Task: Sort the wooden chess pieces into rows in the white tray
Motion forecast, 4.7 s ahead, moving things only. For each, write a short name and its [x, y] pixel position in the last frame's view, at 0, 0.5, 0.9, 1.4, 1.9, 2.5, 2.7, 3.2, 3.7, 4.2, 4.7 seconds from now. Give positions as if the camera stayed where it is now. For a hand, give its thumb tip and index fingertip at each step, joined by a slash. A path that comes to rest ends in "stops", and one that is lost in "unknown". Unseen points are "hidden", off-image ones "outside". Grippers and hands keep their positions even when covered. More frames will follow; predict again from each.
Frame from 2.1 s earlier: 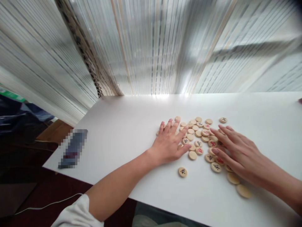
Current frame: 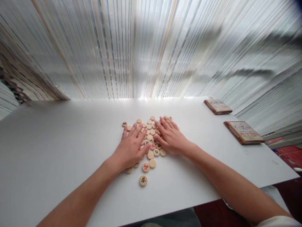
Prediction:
pile of round wooden chess pieces: [149, 142] [148, 143] [157, 142] [149, 142] [152, 139] [151, 140] [151, 137] [155, 139] [156, 137] [152, 138] [152, 135]
left hand: [149, 143]/[147, 130] [141, 134]/[137, 123] [155, 148]/[151, 131] [145, 137]/[142, 125] [159, 163]/[158, 142] [148, 160]/[148, 140] [152, 159]/[151, 138] [151, 157]/[152, 138] [150, 159]/[156, 141] [151, 164]/[145, 137] [155, 155]/[145, 131]
right hand: [154, 136]/[155, 121] [157, 138]/[154, 126] [163, 134]/[159, 123] [158, 141]/[155, 126] [162, 137]/[161, 120] [165, 151]/[163, 130] [165, 137]/[160, 130] [174, 124]/[174, 125] [180, 120]/[178, 120] [170, 159]/[169, 127] [162, 157]/[161, 126]

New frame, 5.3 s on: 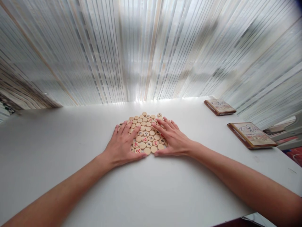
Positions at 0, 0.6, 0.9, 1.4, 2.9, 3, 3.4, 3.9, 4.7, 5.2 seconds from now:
printed brown box lid: [252, 135] [252, 135] [252, 135] [252, 135] [228, 141] [219, 146] [166, 174] [146, 177] [173, 178] [181, 169]
white square tray: hidden hidden hidden hidden hidden hidden hidden [145, 195] [148, 179] [140, 180]
left hand: [146, 155]/[139, 127] [146, 151]/[139, 125] [147, 148]/[139, 124] [121, 127]/[120, 124] [138, 168]/[133, 179] [138, 168]/[134, 179] [149, 184]/[147, 153] [146, 198]/[148, 149] [140, 161]/[146, 153] [137, 158]/[141, 154]
right hand: [154, 156]/[152, 124] [154, 151]/[152, 121] [153, 150]/[152, 121] [180, 113]/[175, 113] [219, 146]/[232, 134] [214, 152]/[225, 136] [169, 188]/[170, 152] [152, 186]/[156, 153] [190, 172]/[171, 150] [208, 158]/[183, 150]

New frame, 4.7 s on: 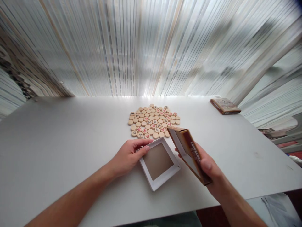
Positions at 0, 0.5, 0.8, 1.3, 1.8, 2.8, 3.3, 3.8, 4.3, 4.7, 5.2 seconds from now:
printed brown box lid: [190, 154] [194, 151] [192, 162] [229, 142] [253, 129] [247, 130] stops
white square tray: [159, 163] [151, 164] [151, 162] [152, 164] [151, 164] [152, 164] [153, 167] [160, 161] stops
left hand: [152, 147]/[156, 141] [149, 144]/[151, 142] [147, 143]/[148, 144] [146, 144]/[146, 144] [146, 143]/[144, 143] [146, 144]/[145, 144] [141, 146]/[142, 151] [144, 144]/[146, 147] [143, 143]/[144, 148] [141, 139]/[142, 144] [133, 133]/[134, 133]
right hand: [201, 155]/[180, 140] [214, 147]/[190, 141] [202, 153]/[190, 145] [234, 137]/[234, 139] [263, 124]/[264, 124] unknown

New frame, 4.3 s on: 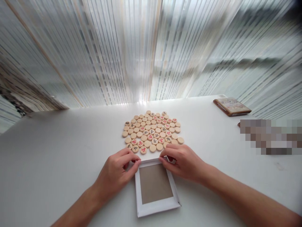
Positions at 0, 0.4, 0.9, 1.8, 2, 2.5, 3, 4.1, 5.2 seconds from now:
left hand: [137, 160]/[139, 165] [135, 156]/[136, 161] [126, 148]/[128, 147] [128, 149]/[133, 147] [126, 148]/[130, 147] [127, 149]/[130, 146] [125, 144]/[128, 140] [125, 143]/[129, 138] [125, 136]/[127, 134]
right hand: [162, 157]/[163, 162] [165, 150]/[170, 158] [175, 130]/[174, 133] [165, 151]/[160, 152] [166, 148]/[160, 148] [173, 137]/[170, 143] [176, 136]/[174, 139] [169, 144]/[167, 147] [176, 140]/[174, 143]

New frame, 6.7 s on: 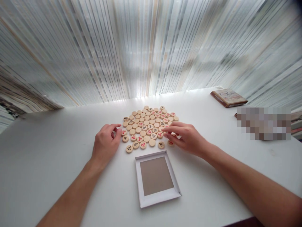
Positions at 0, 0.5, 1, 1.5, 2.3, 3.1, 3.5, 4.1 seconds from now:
left hand: [120, 128]/[122, 127] [144, 122]/[147, 124] [147, 123]/[146, 128] [147, 124]/[145, 131] [148, 120]/[151, 123] [153, 122]/[151, 125] [150, 123]/[149, 125] [146, 118]/[148, 121]
right hand: [165, 134]/[161, 133] [161, 129]/[164, 134] [163, 133]/[166, 137] [162, 130]/[165, 134] [160, 127]/[158, 127] [162, 131]/[162, 132] [161, 126]/[163, 131] [161, 121]/[162, 126]

